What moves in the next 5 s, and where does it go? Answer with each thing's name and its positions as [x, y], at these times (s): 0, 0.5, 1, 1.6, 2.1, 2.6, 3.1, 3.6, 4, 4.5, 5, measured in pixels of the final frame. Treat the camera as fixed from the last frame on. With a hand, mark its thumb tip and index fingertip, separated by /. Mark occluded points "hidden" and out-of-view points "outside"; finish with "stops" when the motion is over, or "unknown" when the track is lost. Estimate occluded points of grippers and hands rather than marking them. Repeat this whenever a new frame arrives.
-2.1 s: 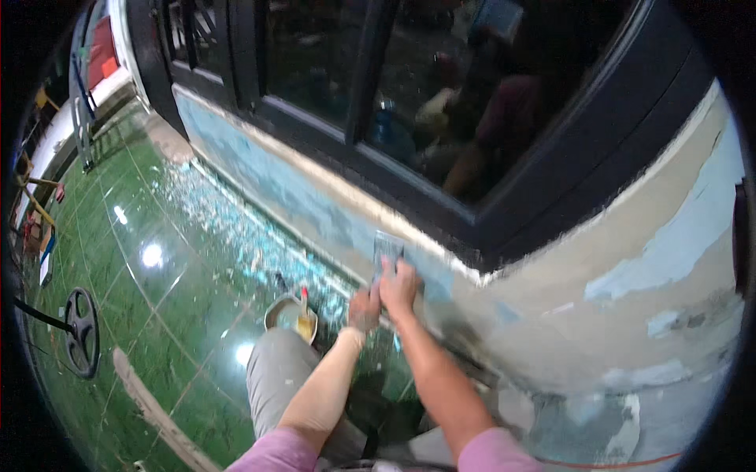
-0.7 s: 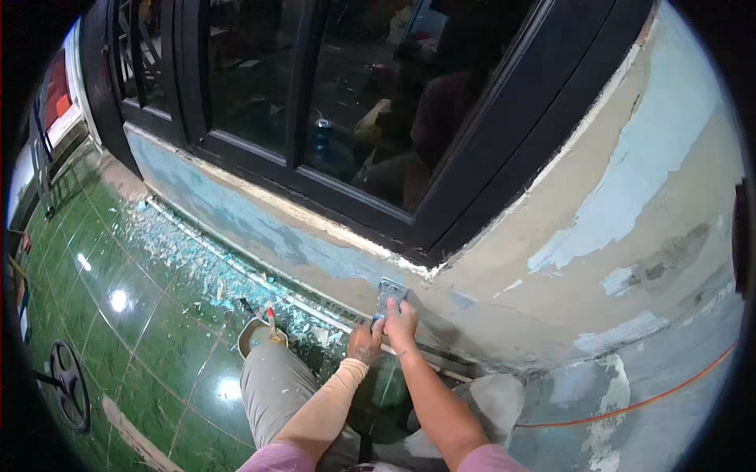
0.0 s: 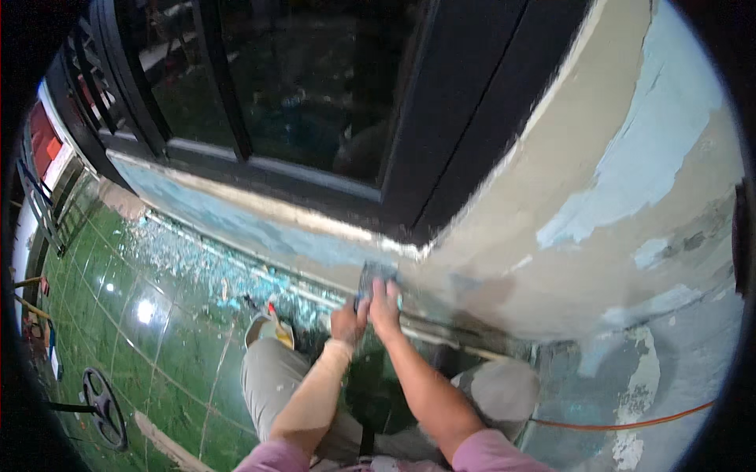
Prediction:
metal paint scraper with dark blue handle: [371, 286] [371, 283] [373, 283] [373, 283] [381, 289] [394, 301] [404, 293] [387, 284] [384, 295] [376, 289] [379, 295]
left hand: [359, 308]/[351, 307] [369, 304]/[359, 303] [367, 305]/[358, 309] [368, 304]/[357, 309] [376, 306]/[367, 306] [388, 315]/[377, 312] [394, 310]/[382, 305] [385, 308]/[374, 308] [381, 315]/[368, 318] [379, 312]/[368, 311] [375, 318]/[365, 319]
right hand: [366, 287]/[367, 299] [379, 282]/[377, 293] [378, 283]/[373, 297] [381, 285]/[370, 300] [393, 283]/[383, 296] [400, 295]/[392, 306] [410, 290]/[403, 297] [397, 289]/[392, 303] [391, 296]/[384, 304] [386, 290]/[381, 293] [386, 298]/[380, 304]

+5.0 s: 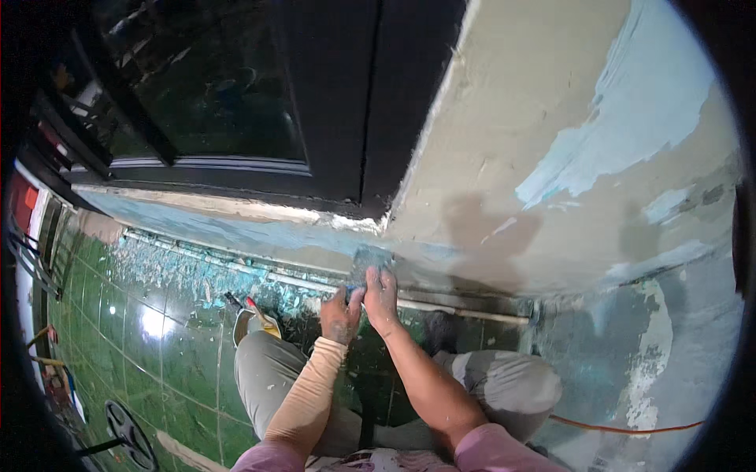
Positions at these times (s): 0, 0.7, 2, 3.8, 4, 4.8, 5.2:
metal paint scraper with dark blue handle: [364, 269] [380, 263] [381, 277] [394, 282] stops
left hand: [362, 296]/[353, 297] [369, 290]/[357, 290] [381, 296]/[374, 289] [393, 306]/[386, 287] [396, 300]/[389, 285] [390, 302]/[380, 290] [396, 307]/[387, 300]
right hand: [372, 272]/[367, 279] [382, 275]/[377, 278] [393, 275]/[385, 284] [403, 282]/[398, 283] [403, 273]/[402, 276] [401, 273]/[398, 282] [404, 278]/[397, 285]

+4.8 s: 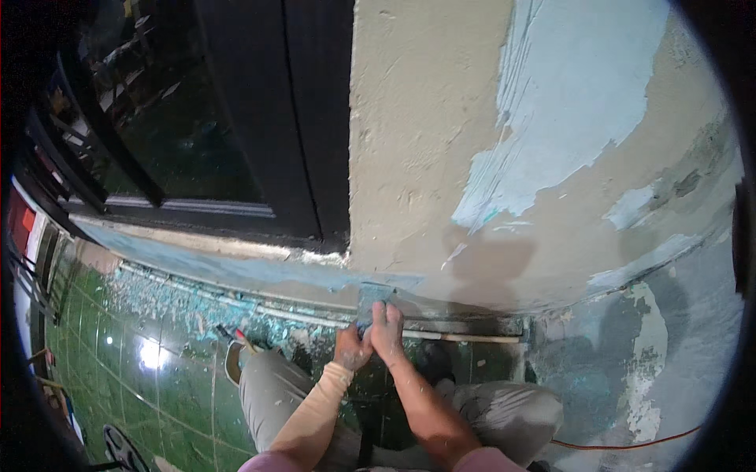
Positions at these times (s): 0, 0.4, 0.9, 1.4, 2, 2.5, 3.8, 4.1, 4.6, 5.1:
metal paint scraper with dark blue handle: [371, 304] [377, 304] [373, 301] [375, 300] [379, 299] [375, 319] [384, 296] [384, 298] [386, 301] [380, 295]
left hand: [371, 327]/[361, 315] [377, 331]/[369, 324] [374, 323]/[366, 316] [374, 329]/[369, 317] [383, 327]/[376, 318] [380, 337]/[370, 323] [388, 329]/[380, 326] [388, 331]/[379, 325] [398, 332]/[391, 333] [383, 324]/[375, 321]
right hand: [379, 298]/[377, 307] [382, 303]/[377, 310] [378, 296]/[377, 304] [378, 296]/[377, 305] [386, 298]/[382, 305] [383, 312]/[380, 316] [391, 297]/[388, 308] [392, 299]/[389, 309] [391, 297]/[397, 309] [386, 295]/[385, 304]

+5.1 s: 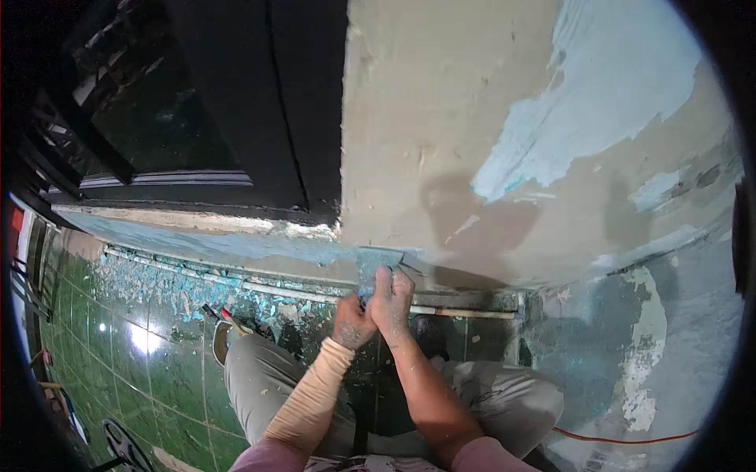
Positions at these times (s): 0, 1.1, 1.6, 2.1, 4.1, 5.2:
metal paint scraper with dark blue handle: [372, 273] [357, 275] [358, 274] [367, 280] hidden [374, 303]
left hand: [376, 303]/[367, 300] [366, 306]/[357, 306] [362, 307]/[352, 304] [378, 314]/[370, 306] [354, 338]/[352, 345] [344, 389]/[331, 357]
right hand: [380, 272]/[378, 282] [364, 274]/[366, 283] [366, 273]/[364, 285] [369, 280]/[374, 288] [399, 336]/[396, 321] [367, 313]/[369, 280]

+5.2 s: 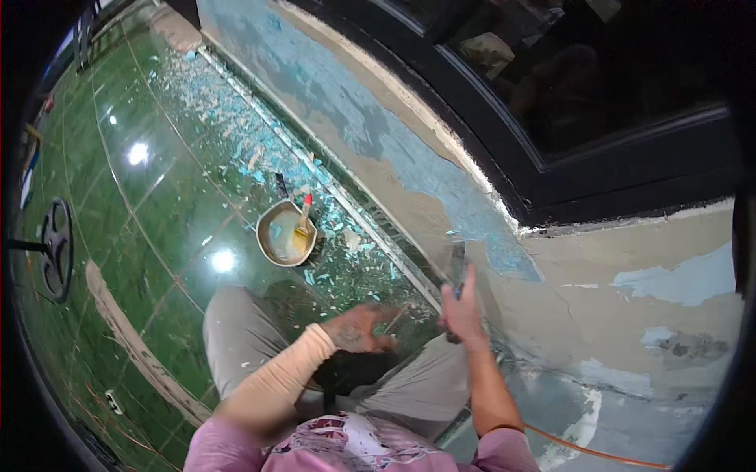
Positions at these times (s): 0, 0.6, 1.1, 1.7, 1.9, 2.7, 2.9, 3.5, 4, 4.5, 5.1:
metal paint scraper with dark blue handle: [456, 287] [503, 279] [498, 277] [474, 268] [474, 267] [432, 235] [467, 258] [436, 233] [425, 233] [389, 206] [412, 211]
left hand: [393, 339]/[396, 306] [385, 292]/[381, 268] [387, 285]/[381, 259] [384, 285]/[380, 259] [377, 287]/[374, 259] [359, 257]/[349, 237] [351, 265]/[343, 244] [364, 266]/[357, 244] [354, 267]/[345, 244] [374, 279]/[370, 252] [372, 284]/[368, 257]
right hand: [448, 290]/[463, 268] [502, 290]/[504, 264] [499, 286]/[500, 263] [479, 276]/[480, 254] [474, 278]/[475, 258] [438, 245]/[443, 225] [455, 260]/[458, 238] [438, 244]/[444, 221] [419, 235]/[424, 217] [390, 210]/[396, 197] [413, 225]/[418, 210]

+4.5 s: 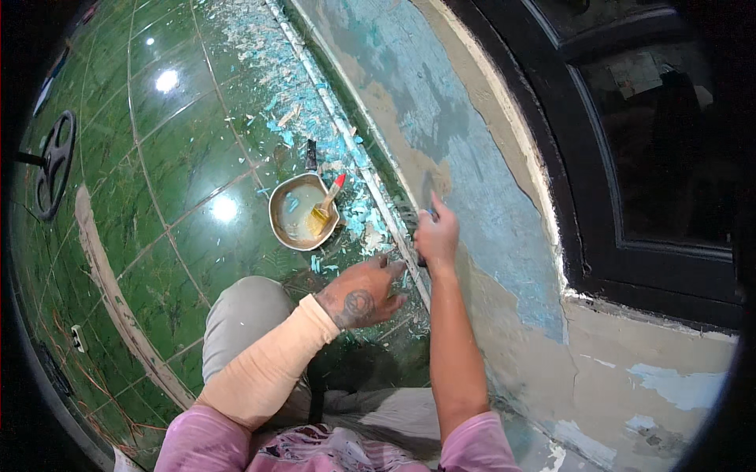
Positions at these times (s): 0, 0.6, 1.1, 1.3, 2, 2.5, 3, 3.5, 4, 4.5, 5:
metal paint scraper with dark blue handle: [426, 212] [451, 226] [446, 267] [464, 290] [487, 313] [518, 351] [523, 351] [512, 337] [482, 312] [469, 297] [474, 322]
left hand: [397, 298]/[398, 264] [394, 304]/[395, 269] [390, 308]/[392, 273] [395, 304]/[396, 270] [376, 307]/[378, 274] [395, 322]/[398, 292] [392, 327]/[394, 295] [381, 317]/[387, 283] [391, 319]/[397, 286] [380, 319]/[383, 285] [365, 299]/[368, 265]
right hand: [427, 218]/[435, 205] [449, 243]/[456, 226] [446, 272]/[456, 254] [459, 296]/[469, 277] [491, 322]/[498, 304] [517, 353]/[523, 333] [521, 354]/[525, 334] [510, 338]/[513, 319] [488, 322]/[493, 306] [472, 305]/[475, 290] [472, 324]/[478, 307]

